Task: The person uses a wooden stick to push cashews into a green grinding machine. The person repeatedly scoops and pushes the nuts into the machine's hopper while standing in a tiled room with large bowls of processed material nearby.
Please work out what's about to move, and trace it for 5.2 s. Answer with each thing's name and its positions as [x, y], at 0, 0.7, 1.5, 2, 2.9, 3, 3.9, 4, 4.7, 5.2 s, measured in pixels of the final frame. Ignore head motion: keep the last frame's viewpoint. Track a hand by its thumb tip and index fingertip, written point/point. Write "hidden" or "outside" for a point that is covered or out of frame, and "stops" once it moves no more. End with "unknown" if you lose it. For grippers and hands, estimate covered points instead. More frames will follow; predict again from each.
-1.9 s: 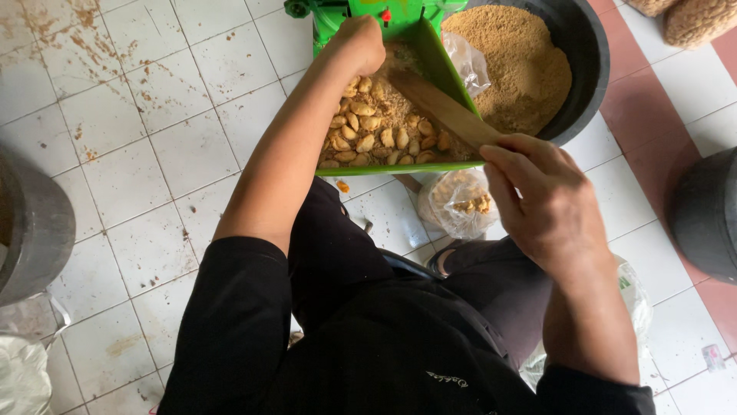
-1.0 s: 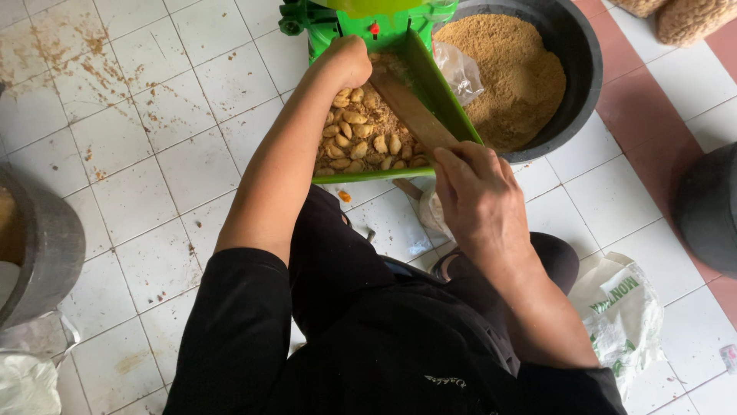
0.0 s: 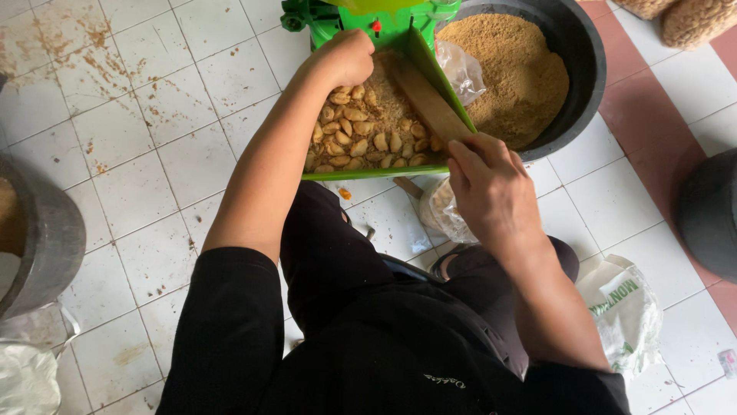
flat wooden stick: [430, 106] [418, 107] [416, 106] [412, 104] [473, 145] [479, 137] [553, 172] [555, 166] [534, 168] [532, 170]
left hand: [355, 64]/[366, 63] [356, 38]/[364, 26] [343, 111]/[334, 83] [338, 111]/[329, 82] [340, 118]/[333, 90] [351, 119]/[348, 95] [380, 85]/[389, 76] [374, 112]/[379, 102] [391, 106]/[391, 106] [384, 88]/[393, 89]
right hand: [451, 162]/[454, 144] [440, 153]/[443, 134] [439, 159]/[439, 137] [430, 148]/[429, 129] [546, 199]/[543, 180] [567, 203]/[560, 187] [569, 231]/[556, 219] [569, 229]/[554, 219] [557, 229]/[542, 216] [556, 229]/[541, 215]

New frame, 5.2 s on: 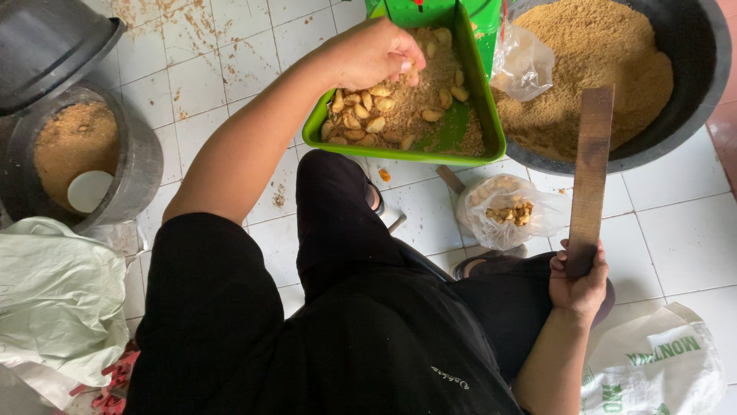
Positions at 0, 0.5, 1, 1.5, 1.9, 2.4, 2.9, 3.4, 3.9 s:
flat wooden stick: [590, 180] [587, 178] [583, 179] [579, 179] [579, 179] [579, 179] [575, 179] stops
left hand: [408, 65]/[420, 67] [405, 70]/[415, 67] [397, 89]/[395, 99] [414, 63]/[419, 73] [406, 94]/[424, 89] [426, 87]/[422, 84] [416, 80]/[413, 81] [421, 85]/[419, 83] [411, 83]/[421, 84]

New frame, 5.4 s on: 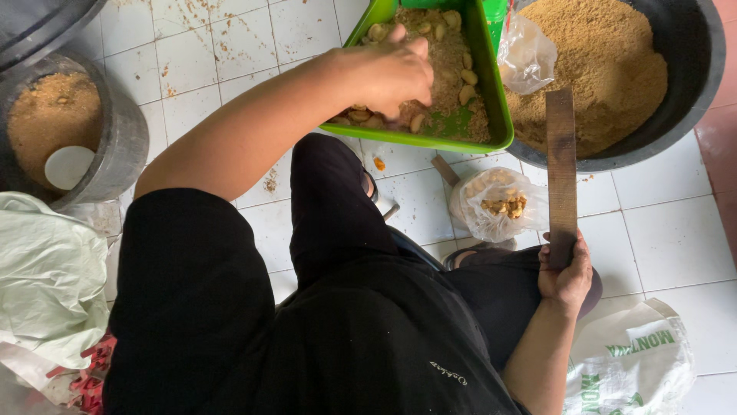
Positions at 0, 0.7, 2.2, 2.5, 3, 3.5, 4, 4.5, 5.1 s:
flat wooden stick: [562, 179] [558, 177] [423, 102] [408, 73] [410, 70] [418, 71] [425, 63] [441, 71] [434, 69]
left hand: [395, 117]/[423, 103] [425, 71]/[433, 68] [398, 29]/[410, 33] [401, 27]/[416, 30] [403, 26]/[428, 20] [403, 28]/[432, 18] [412, 27]/[434, 21] [408, 32]/[433, 28] [418, 29]/[418, 38]
right hand: [584, 242]/[571, 223] [582, 240]/[569, 222] [438, 149]/[439, 129] [424, 127]/[426, 108] [423, 131]/[425, 110] [422, 133]/[425, 113] [434, 132]/[437, 111] [460, 155]/[464, 132] [432, 133]/[443, 111]

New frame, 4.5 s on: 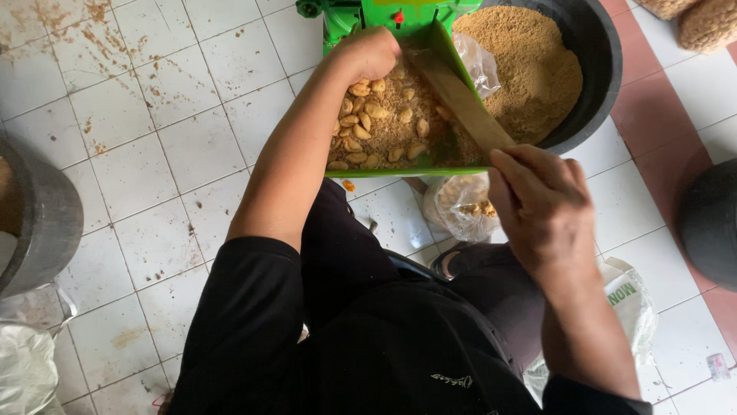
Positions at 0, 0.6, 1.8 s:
flat wooden stick: [466, 107] [444, 102] [562, 166]
left hand: [380, 62]/[401, 55] [382, 56]/[381, 64] [392, 68]/[403, 64]
right hand: [494, 178]/[499, 159] [450, 159]/[459, 138] [596, 222]/[613, 204]

